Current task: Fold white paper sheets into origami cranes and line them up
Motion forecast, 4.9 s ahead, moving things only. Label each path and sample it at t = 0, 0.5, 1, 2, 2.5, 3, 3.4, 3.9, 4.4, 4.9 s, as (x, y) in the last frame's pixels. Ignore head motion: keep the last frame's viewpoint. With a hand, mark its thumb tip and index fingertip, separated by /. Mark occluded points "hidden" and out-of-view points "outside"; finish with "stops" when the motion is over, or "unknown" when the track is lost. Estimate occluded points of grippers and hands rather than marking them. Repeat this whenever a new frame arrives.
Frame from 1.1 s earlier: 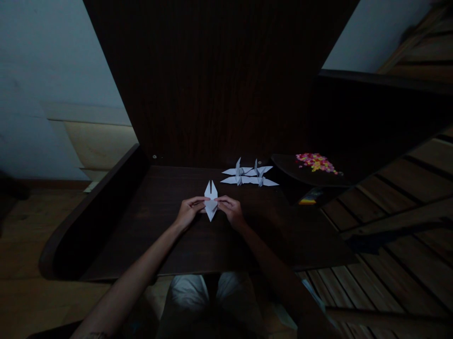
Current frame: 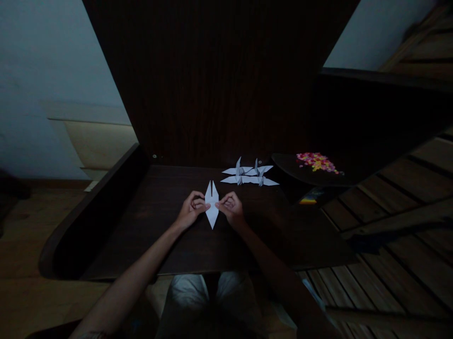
white origami crane: (212, 205) (211, 206) (212, 216) (211, 212) (212, 212) (211, 212) (212, 213) (209, 205) stops
left hand: (211, 207)/(203, 198) (213, 213)/(211, 201) (215, 219)/(219, 214) (215, 214)/(217, 208) (216, 215)/(216, 209) (216, 213)/(215, 209) (217, 216)/(217, 210) (212, 207)/(211, 201) (211, 205)/(210, 200) (209, 204)/(208, 202)
right hand: (216, 205)/(225, 201) (217, 202)/(218, 201) (220, 203)/(216, 199) (223, 204)/(222, 201) (220, 201)/(225, 199) (217, 201)/(217, 202) (218, 201)/(220, 207) (224, 194)/(218, 199) (215, 204)/(219, 206) (216, 205)/(215, 205)

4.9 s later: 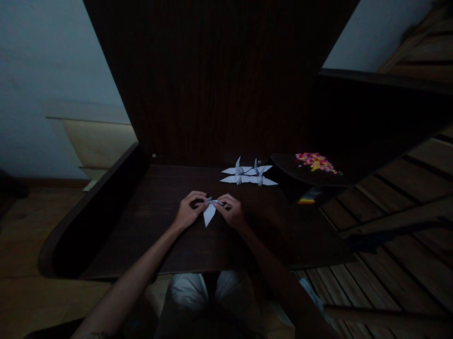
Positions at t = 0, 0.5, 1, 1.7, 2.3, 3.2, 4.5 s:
left hand: (209, 204)/(207, 202) (208, 204)/(206, 204) (208, 204)/(207, 202) (207, 204)/(207, 204) (208, 204)/(207, 203) (213, 212)/(208, 207) (214, 215)/(212, 218)

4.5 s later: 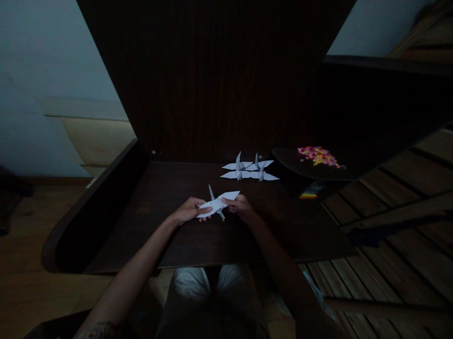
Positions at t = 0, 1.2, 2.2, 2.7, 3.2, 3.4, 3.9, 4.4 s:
white origami crane: (217, 204) (217, 201) (226, 197) (249, 184) stops
left hand: (214, 211)/(212, 213) (206, 199)/(205, 201) (197, 190)/(197, 198) (199, 192)/(198, 200) (199, 193)/(198, 200) (195, 191)/(196, 196) (202, 214)/(203, 199) (203, 218)/(206, 202)
right hand: (221, 200)/(223, 200) (232, 191)/(233, 205) (232, 199)/(234, 204) (255, 185)/(257, 188) (252, 186)/(259, 183) (263, 183)/(267, 180) (231, 209)/(227, 198) (220, 219)/(218, 204)

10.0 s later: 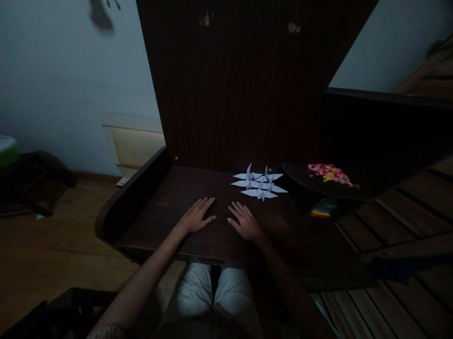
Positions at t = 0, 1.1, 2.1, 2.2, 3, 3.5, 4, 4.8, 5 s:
left hand: (215, 217)/(215, 200) outside outside outside outside outside (99, 266)/(96, 278) (212, 207)/(210, 212) (212, 212)/(211, 215)

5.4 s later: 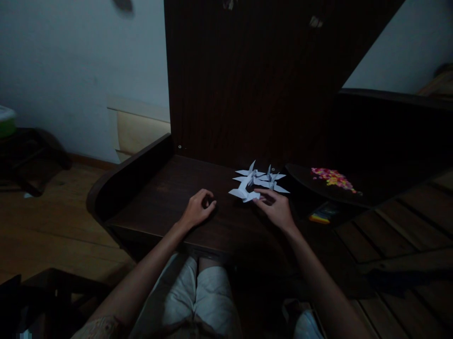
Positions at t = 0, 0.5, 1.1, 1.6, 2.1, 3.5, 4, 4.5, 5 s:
white origami crane: (246, 195) (223, 199) (220, 204) (219, 201) (230, 196) (236, 195) (234, 195) (234, 190) (231, 191)
left hand: (215, 203)/(213, 198) (223, 205)/(220, 193) (221, 208)/(220, 201) (218, 204)/(218, 193) (231, 203)/(229, 190) (233, 201)/(228, 191) (229, 197)/(228, 187) (228, 201)/(231, 195) (219, 191)/(220, 182)
right hand: (255, 199)/(254, 191) (233, 205)/(231, 197) (234, 204)/(231, 205) (232, 205)/(231, 204) (236, 194)/(233, 190) (243, 190)/(240, 190) (241, 191)/(236, 193) (240, 190)/(239, 197) (242, 190)/(239, 183)

